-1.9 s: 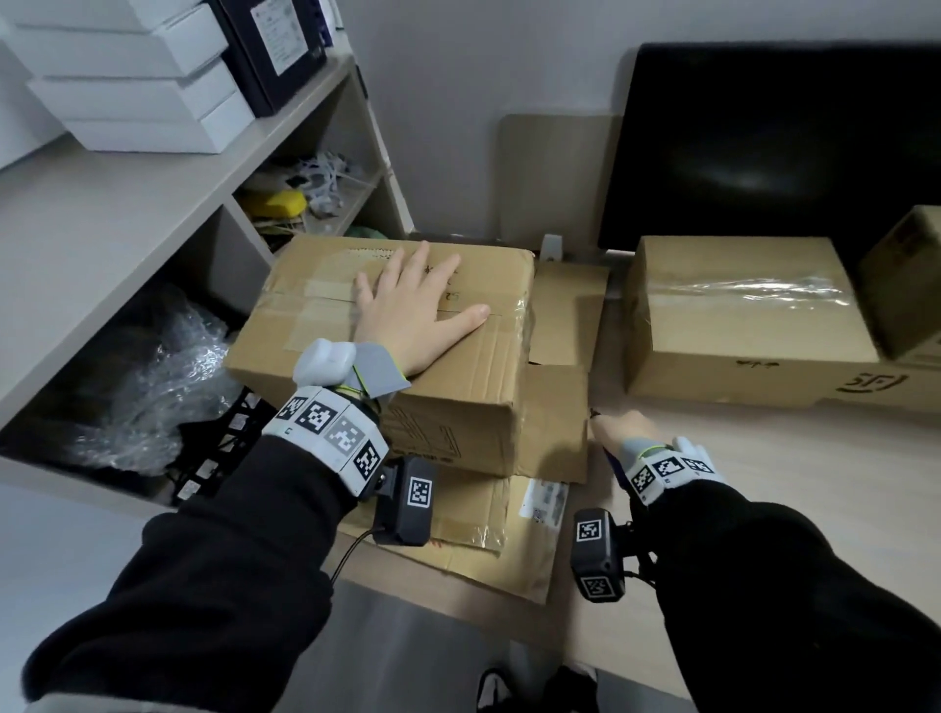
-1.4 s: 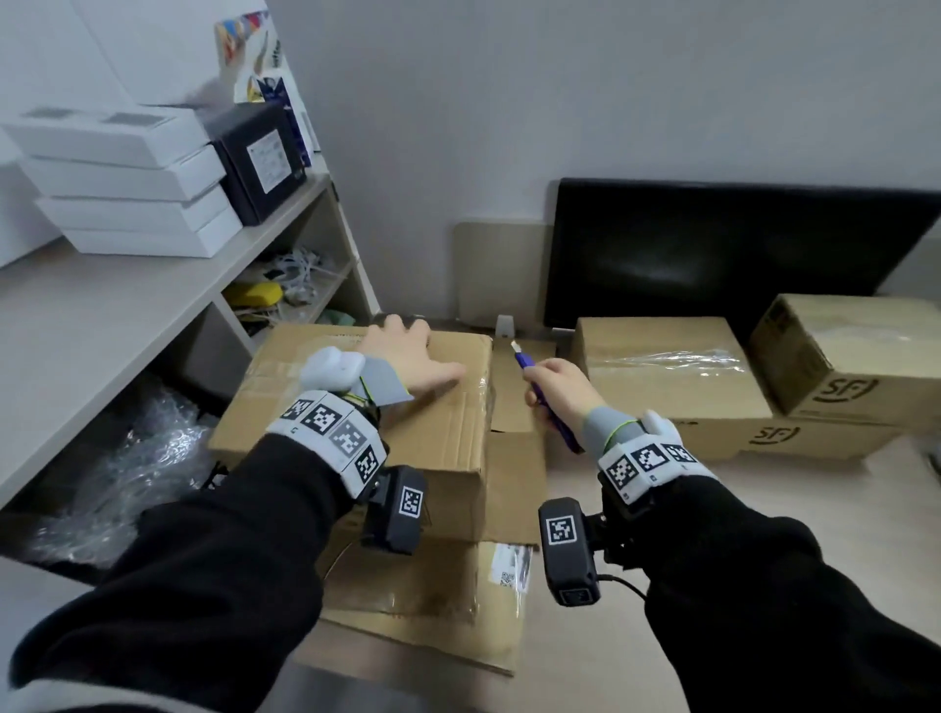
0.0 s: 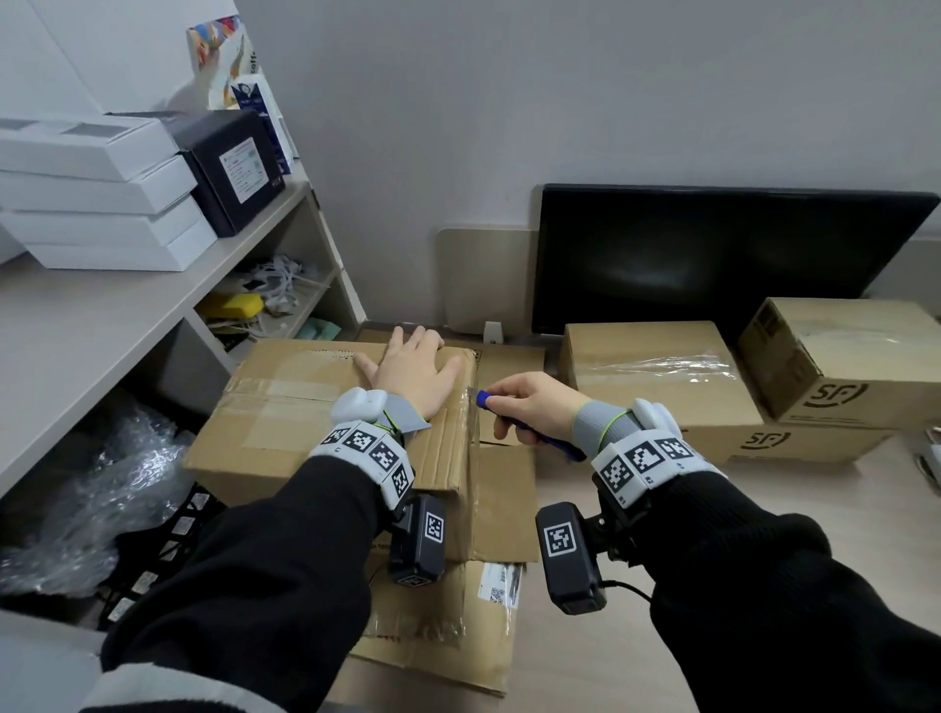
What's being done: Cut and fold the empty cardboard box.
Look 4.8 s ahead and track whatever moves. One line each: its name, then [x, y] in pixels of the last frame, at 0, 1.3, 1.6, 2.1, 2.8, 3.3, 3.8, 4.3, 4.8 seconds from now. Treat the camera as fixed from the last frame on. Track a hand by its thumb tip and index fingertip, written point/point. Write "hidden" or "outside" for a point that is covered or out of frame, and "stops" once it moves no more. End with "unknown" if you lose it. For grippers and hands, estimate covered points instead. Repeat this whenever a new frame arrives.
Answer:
large printed cardboard box: [335, 426] [338, 428] [335, 429] [370, 459] [409, 461] [379, 393] [418, 358] [458, 353] [405, 364]
blue utility knife: [522, 420] [539, 449] [550, 457] [475, 381] [530, 408] [499, 343] [525, 362] [544, 334] [497, 312]
left hand: [454, 353]/[443, 348] [456, 354]/[445, 351] [456, 355]/[444, 347] [291, 389]/[250, 368] [380, 387]/[294, 324] [361, 339]/[282, 230] [391, 261]/[311, 282] [433, 342]/[389, 305] [386, 252]/[316, 250]
right hand: [491, 398]/[479, 405] [501, 426]/[490, 442] [504, 430]/[492, 438] [444, 352]/[438, 359] [517, 366]/[513, 375] [501, 276]/[505, 289] [512, 299]/[507, 309] [534, 282]/[530, 288] [478, 249]/[477, 265]

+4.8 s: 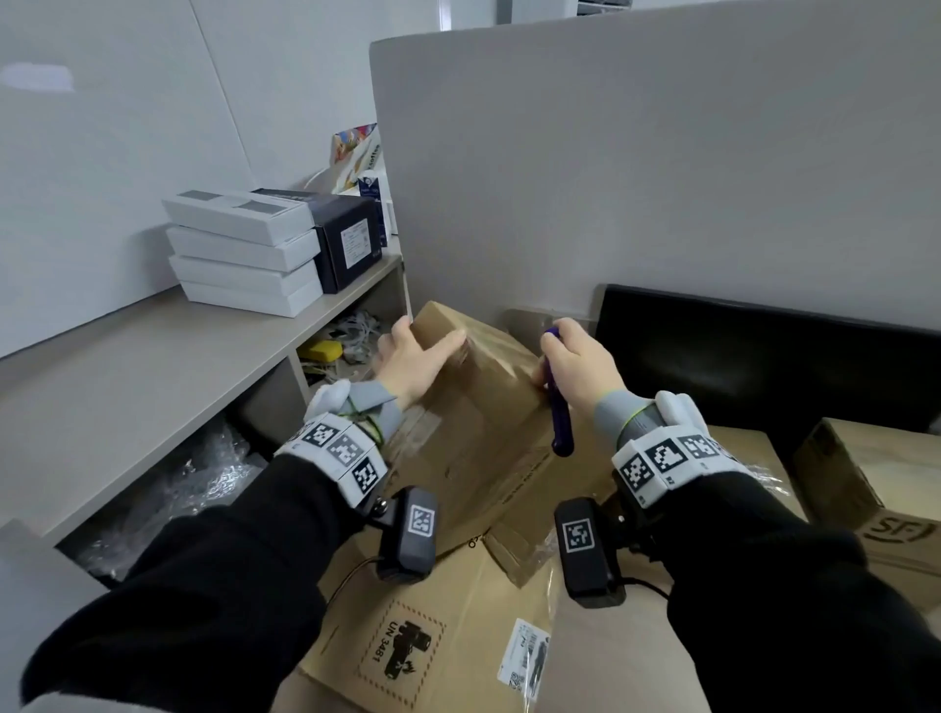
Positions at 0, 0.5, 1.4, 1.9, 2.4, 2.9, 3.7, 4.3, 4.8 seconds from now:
large printed cardboard box: [470, 426] [523, 448] [526, 453] [523, 453] [534, 458] [512, 449] [445, 515] [449, 554] [467, 530]
blue utility knife: [557, 393] [587, 414] [542, 373] [588, 412] [603, 435] [587, 379] [616, 540] [587, 505] [568, 482]
left hand: [469, 329]/[406, 316] [511, 333]/[490, 319] [503, 338]/[492, 319] [503, 339]/[492, 317] [520, 334]/[506, 313] [479, 385]/[428, 376] [406, 411]/[343, 388] [414, 469]/[365, 441] [431, 458]/[375, 453]
right hand: [548, 336]/[545, 350] [552, 366]/[536, 373] [536, 357]/[542, 386] [537, 379]/[547, 408] [551, 410]/[565, 439] [544, 388]/[585, 399] [558, 489]/[571, 504] [540, 528]/[540, 527] [511, 400]/[517, 422]

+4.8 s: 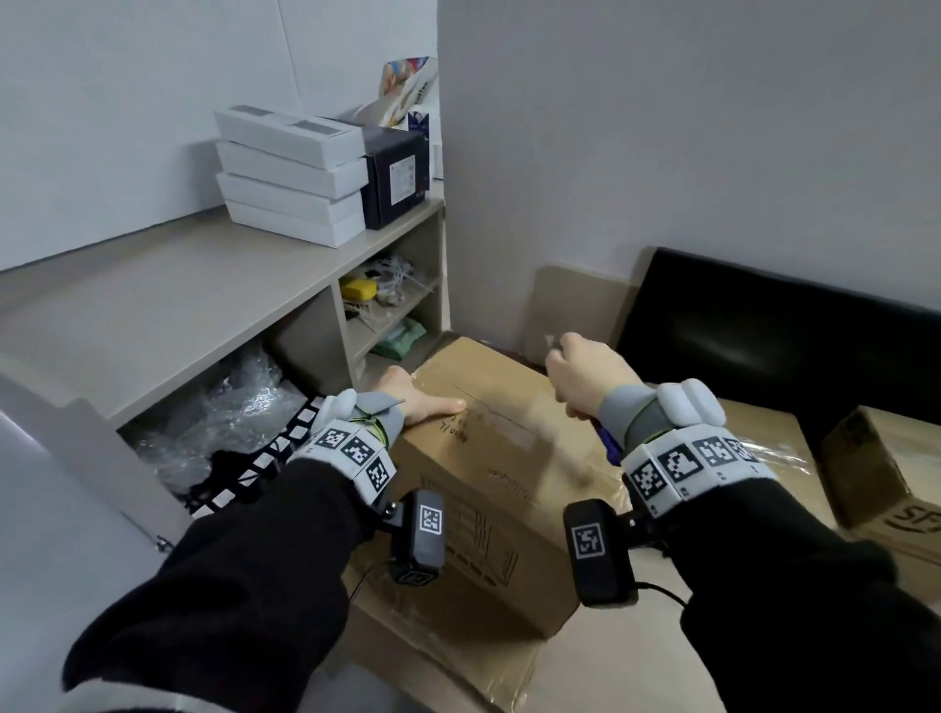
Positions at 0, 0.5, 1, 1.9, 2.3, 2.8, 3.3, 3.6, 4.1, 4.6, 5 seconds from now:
large printed cardboard box: [493, 470] [471, 469] [463, 476] [463, 472] [466, 475] [465, 472] [474, 474] [479, 473] [484, 475] [474, 476] [475, 475]
blue utility knife: [603, 431] [446, 367] [438, 367] [444, 376] [443, 375] [438, 374] [461, 392] [490, 405] [516, 402] [466, 387] [479, 399]
right hand: [555, 346]/[557, 369] [447, 361]/[456, 375] [443, 363]/[449, 371] [453, 374]/[458, 381] [454, 374]/[460, 376] [447, 368]/[452, 373] [469, 386]/[474, 389] [495, 400]/[498, 405] [517, 398]/[523, 403] [476, 379]/[484, 388] [487, 395]/[491, 399]

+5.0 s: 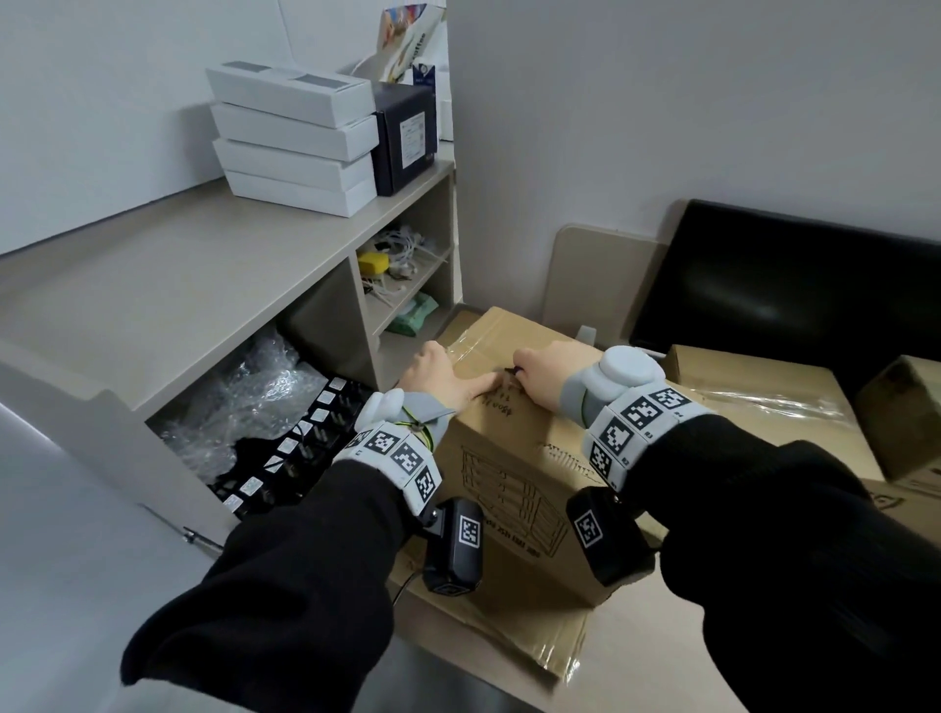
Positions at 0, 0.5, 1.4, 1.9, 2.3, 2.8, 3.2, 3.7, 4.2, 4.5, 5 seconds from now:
large printed cardboard box: [518, 448] [537, 446] [575, 453] [581, 458] [575, 469] stops
blue utility knife: [516, 370] [597, 408] [688, 406] [681, 399] hidden hidden hidden hidden hidden hidden hidden
left hand: [499, 372]/[437, 356] [502, 369]/[438, 347] [594, 402]/[563, 397] [633, 395]/[570, 390] [607, 415]/[551, 421] [587, 406]/[549, 429] [591, 400]/[554, 425] [583, 398]/[551, 423] stops
right hand: [525, 365]/[528, 370] [609, 402]/[607, 403] [650, 415]/[669, 402] [641, 414]/[676, 418] [662, 392]/[661, 395] [644, 431]/[634, 432] [675, 446]/[653, 445] [673, 437]/[670, 449] [684, 450]/[661, 451] [693, 458]/[670, 461] [707, 465]/[696, 472]

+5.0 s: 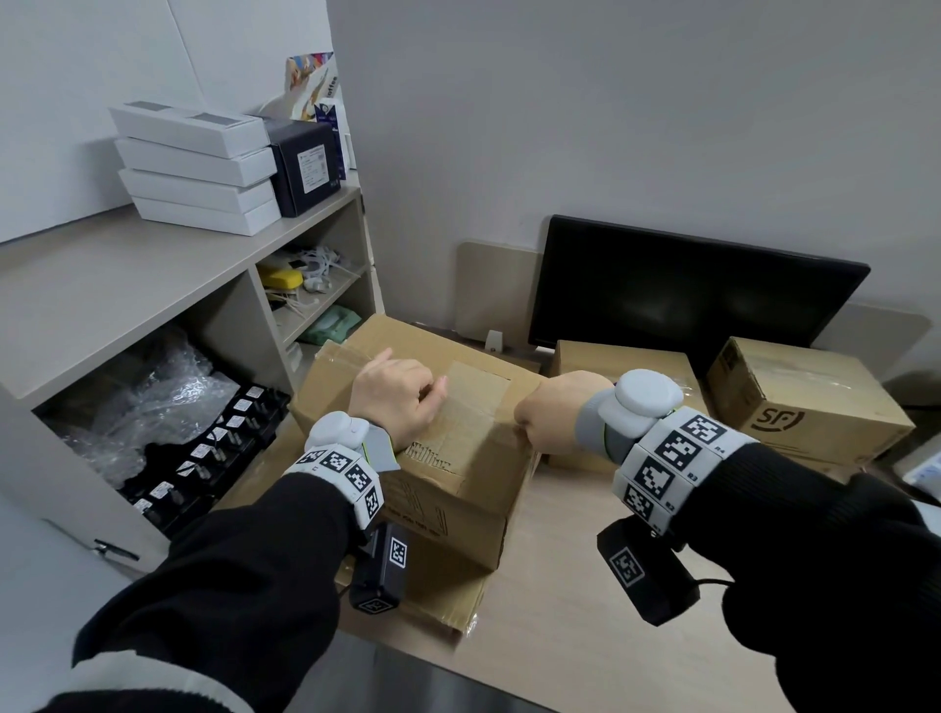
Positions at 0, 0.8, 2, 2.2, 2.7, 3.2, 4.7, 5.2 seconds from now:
large printed cardboard box: [434, 441] [453, 435] [420, 399] [402, 381] [399, 325] [438, 333] [407, 334] [359, 387]
blue utility knife: hidden hidden [559, 295] [555, 258] [573, 259] [607, 302] [515, 333] [416, 412]
left hand: [440, 374]/[419, 400] [581, 472]/[537, 418] [372, 403]/[335, 377] [340, 398]/[278, 339] [273, 327]/[254, 279] [294, 261]/[310, 231] [405, 439]/[399, 408] [384, 509]/[387, 482]
right hand: [535, 420]/[534, 430] [566, 389]/[554, 380] [538, 283]/[555, 302] [527, 242]/[554, 270] [539, 241]/[566, 265] [579, 341]/[607, 322] [487, 280]/[508, 277] [398, 420]/[416, 415]

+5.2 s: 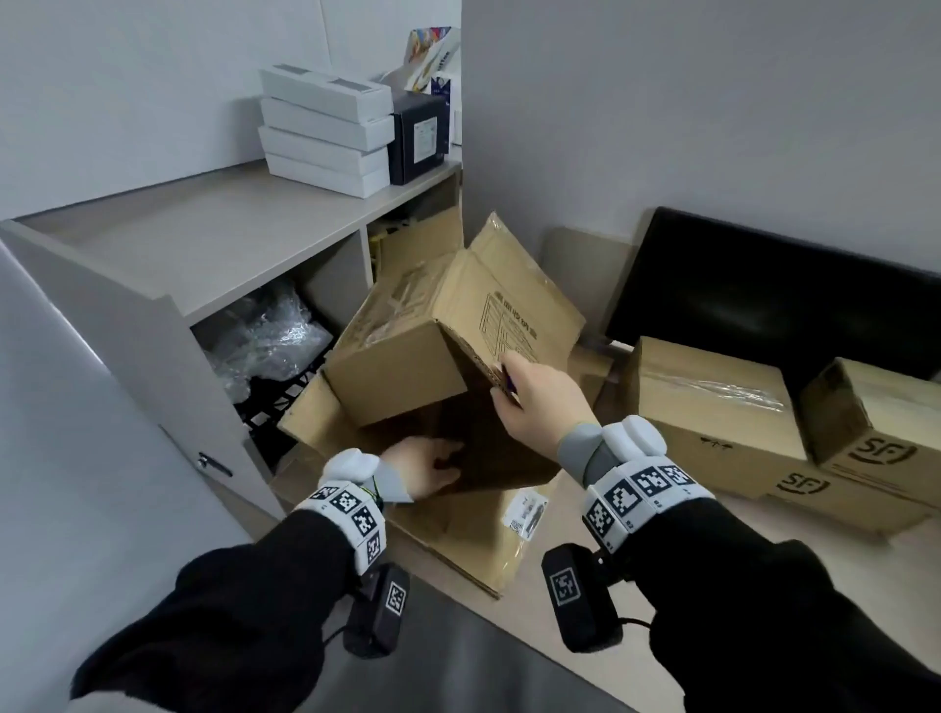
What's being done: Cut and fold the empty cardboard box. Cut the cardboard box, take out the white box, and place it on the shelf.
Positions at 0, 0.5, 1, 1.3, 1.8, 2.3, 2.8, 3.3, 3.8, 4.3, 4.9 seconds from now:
large printed cardboard box: [448, 353] [446, 350] [487, 394] [489, 422] [474, 427] [480, 401] [478, 373] stops
blue utility knife: [509, 382] [490, 373] [540, 410] [563, 494] [552, 532] [537, 495] [569, 472] [748, 477] [773, 458] [785, 489] [728, 458]
plain cardboard box with clear tape: [709, 412] [709, 412] [709, 412] [709, 412] [709, 412] [709, 412] [709, 412] [709, 412] [712, 398] [719, 405] [647, 380]
left hand: [457, 470]/[461, 447] [418, 389]/[408, 305] [383, 446]/[445, 385] [364, 489]/[421, 437] [426, 490]/[411, 461] [425, 452]/[416, 422] [467, 428]/[479, 400] [648, 409]/[646, 386] [668, 398]/[645, 354] [678, 383]/[658, 344] [594, 360]/[574, 316]
right hand: [492, 387]/[508, 385] [474, 378]/[491, 373] [525, 447]/[541, 426] [502, 490]/[529, 468] [519, 509]/[528, 495] [517, 467]/[521, 461] [561, 435]/[560, 432] [748, 443]/[747, 434] [756, 418]/[773, 418] [759, 426]/[784, 427] [706, 409]/[741, 400]

